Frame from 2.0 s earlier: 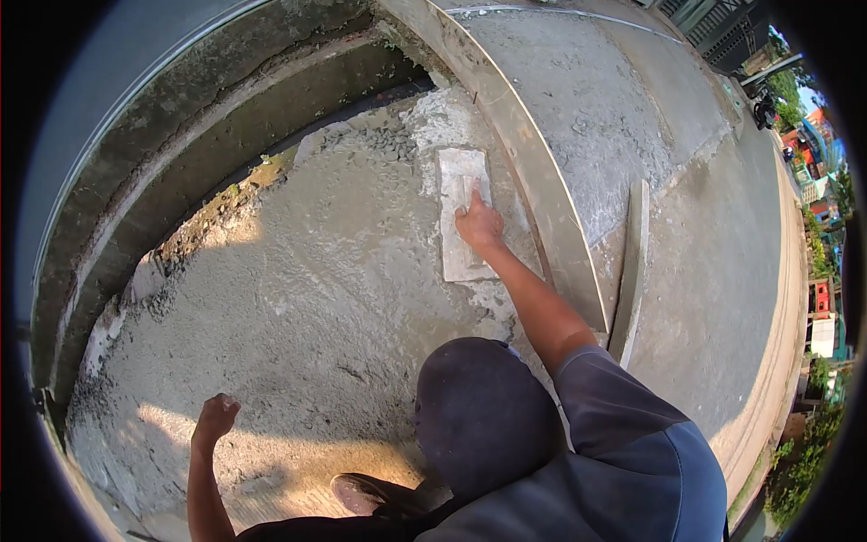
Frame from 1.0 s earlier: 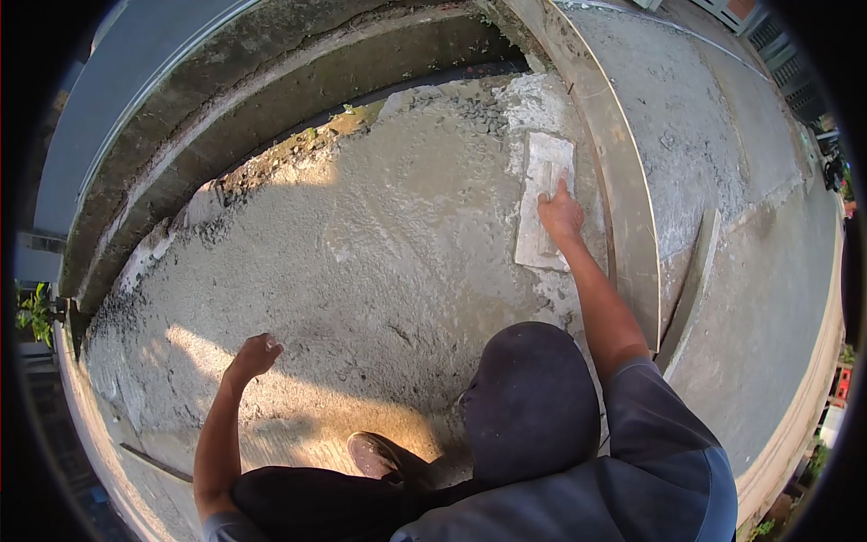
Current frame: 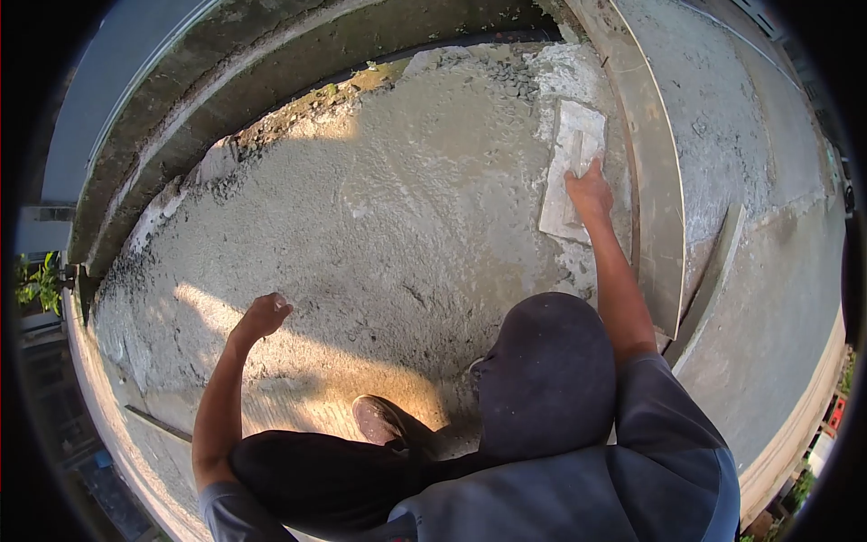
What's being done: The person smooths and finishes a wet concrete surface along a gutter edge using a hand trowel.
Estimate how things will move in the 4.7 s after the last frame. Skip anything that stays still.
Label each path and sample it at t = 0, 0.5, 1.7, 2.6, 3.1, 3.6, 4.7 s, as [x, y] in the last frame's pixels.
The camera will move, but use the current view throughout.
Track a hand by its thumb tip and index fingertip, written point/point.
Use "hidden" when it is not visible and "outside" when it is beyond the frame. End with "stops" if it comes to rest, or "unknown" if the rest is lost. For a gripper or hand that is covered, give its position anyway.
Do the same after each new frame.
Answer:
rectangular white hand float trowel: [573, 171] [571, 172] [515, 177] [455, 199] [430, 245] [427, 244] [413, 310]
left hand: [291, 308]/[283, 305] [282, 276]/[270, 259] [286, 313]/[280, 303] [285, 320]/[278, 312] [284, 312]/[277, 305] [280, 313]/[274, 304] [272, 313]/[265, 306]
right hand: [571, 176]/[600, 161] [570, 176]/[597, 158] [519, 183]/[547, 153] [462, 219]/[473, 173] [444, 265]/[432, 221] [437, 265]/[435, 217] [440, 317]/[405, 286]

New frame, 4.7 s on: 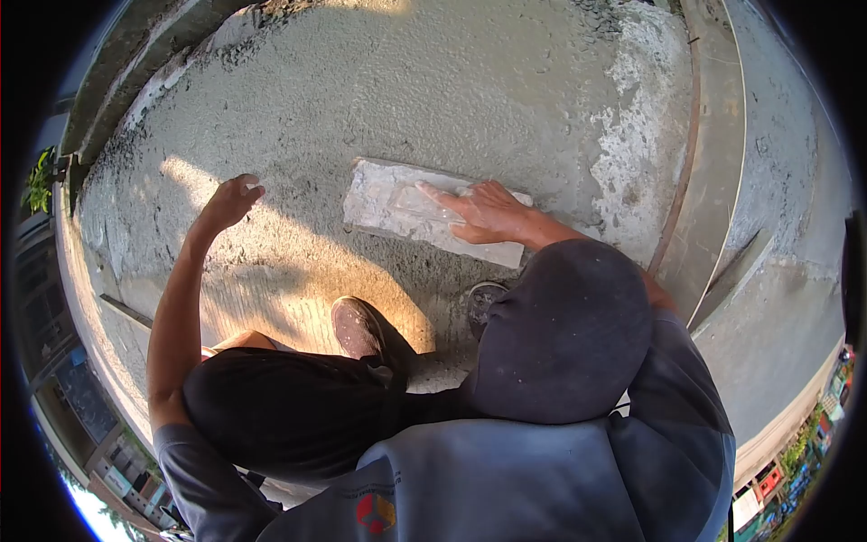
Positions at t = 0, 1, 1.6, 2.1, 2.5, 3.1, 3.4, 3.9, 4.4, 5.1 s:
rectangular white hand float trowel: [431, 210] [438, 192] [471, 155] [546, 126] [515, 61] [446, 83] [518, 75] [484, 77] [442, 32] [471, 12]
left hand: [262, 189]/[255, 181] [265, 191]/[256, 183] [257, 194]/[251, 186] [260, 193]/[254, 182] [256, 190]/[251, 182] [403, 81]/[396, 78] [492, 67]/[474, 71] [499, 83]/[469, 75] [446, 27]/[417, 22] [478, 5]/outside
right hand: [459, 225]/[427, 181] [462, 211]/[426, 174] [484, 181]/[484, 128] [542, 146]/[583, 112] [507, 69]/[542, 39] [433, 100]/[451, 54] [506, 101]/[539, 63] [628, 79]/[649, 74] [632, 84]/[654, 79] [633, 83]/[655, 79]

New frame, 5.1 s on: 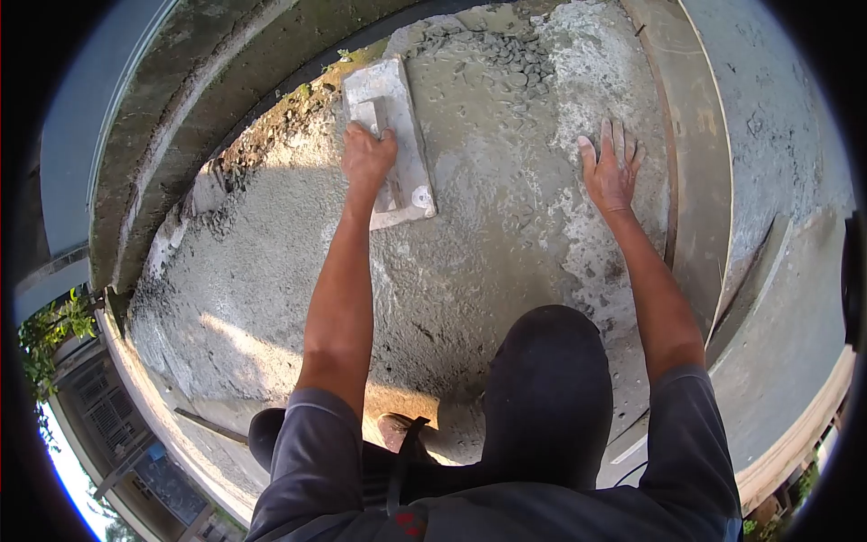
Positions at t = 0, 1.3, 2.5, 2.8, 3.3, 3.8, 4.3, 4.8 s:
rectangular white hand float trowel: [387, 141] [494, 95] [479, 115] [497, 109] [498, 114] [517, 126] [498, 105] [499, 115]
left hand: [389, 131]/[360, 132] [503, 90]/[468, 76] [490, 113]/[456, 95] [504, 102]/[474, 89] [512, 107]/[477, 87] [526, 121]/[497, 100] [513, 96]/[479, 80] [508, 112]/[483, 92]

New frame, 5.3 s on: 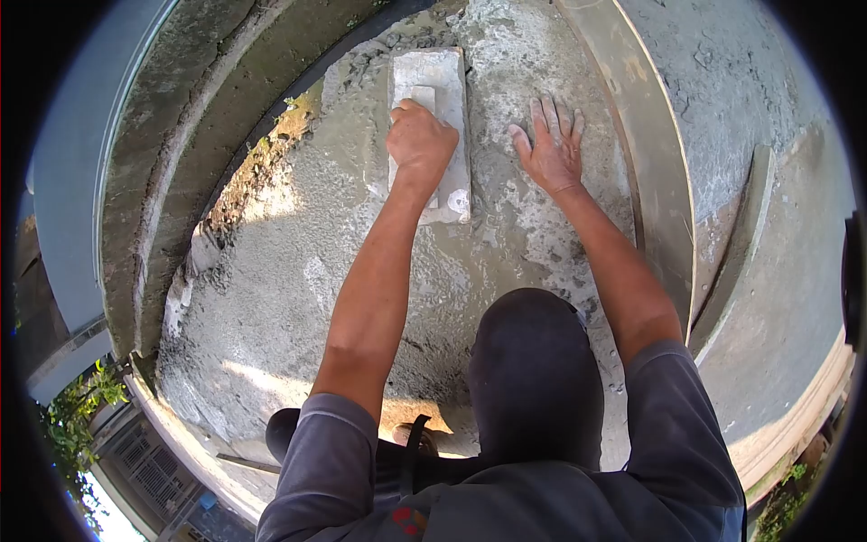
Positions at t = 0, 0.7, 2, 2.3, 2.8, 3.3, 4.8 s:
rectangular white hand float trowel: [429, 134] [357, 254] [474, 133] [366, 284] [419, 277] [363, 272] [328, 246]
left hand: [433, 125]/[402, 112] [355, 254]/[333, 264] [300, 400]/[298, 408] [296, 391]/[294, 399] [300, 392]/[301, 398] [296, 399]/[296, 403] [298, 399]/[299, 404]
right hand: [516, 129]/[537, 99] [516, 132]/[533, 102] [462, 142]/[482, 98] [386, 300]/[363, 258] [454, 297]/[432, 253] [380, 290]/[364, 247] [340, 254]/[320, 216]

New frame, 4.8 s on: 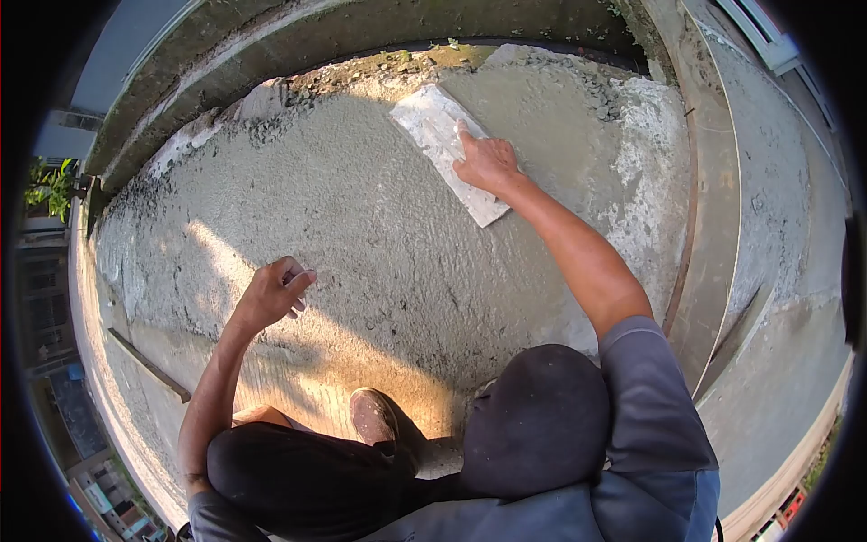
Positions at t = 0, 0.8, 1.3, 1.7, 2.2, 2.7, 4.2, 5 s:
rectangular white hand float trowel: [454, 152] [488, 154] [392, 327] [539, 162] [334, 159] [515, 179] [275, 190] [439, 131]
left hand: [313, 274]/[301, 285] [286, 336]/[274, 333] [294, 411]/[278, 384] [278, 477]/[262, 437] [244, 434]/[231, 405] [251, 410]/[240, 381] [232, 436]/[225, 414] [231, 427]/[221, 418]
right hand: [463, 165]/[466, 124] [483, 150]/[504, 135] [419, 343]/[383, 314] [542, 175]/[568, 146] [326, 165]/[339, 140] [512, 182]/[548, 173] [273, 197]/[278, 164] [428, 123]/[454, 106]

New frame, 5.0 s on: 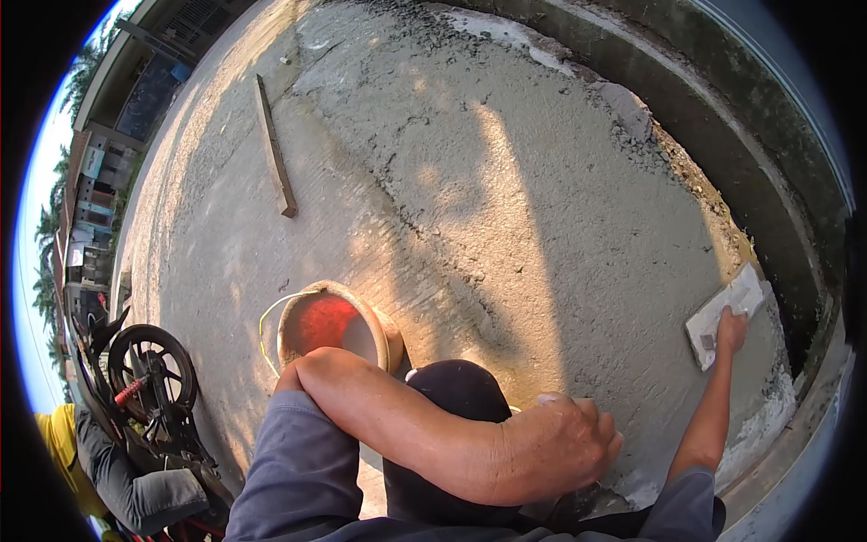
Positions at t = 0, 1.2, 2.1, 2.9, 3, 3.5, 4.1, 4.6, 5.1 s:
rectangular white hand float trowel: [723, 316] [768, 268] hidden [154, 131] [153, 93] [162, 66] [189, 61] [198, 31] [203, 28]
left hand: [583, 453]/[581, 439] [627, 468]/[633, 450] outside [97, 409]/[100, 417] [97, 406]/[101, 416] [96, 274]/[98, 283] [115, 178]/[115, 185] [134, 163]/[137, 167] [162, 73]/[161, 77]
right hand: [728, 309]/[741, 312] [780, 284]/[766, 276] unknown

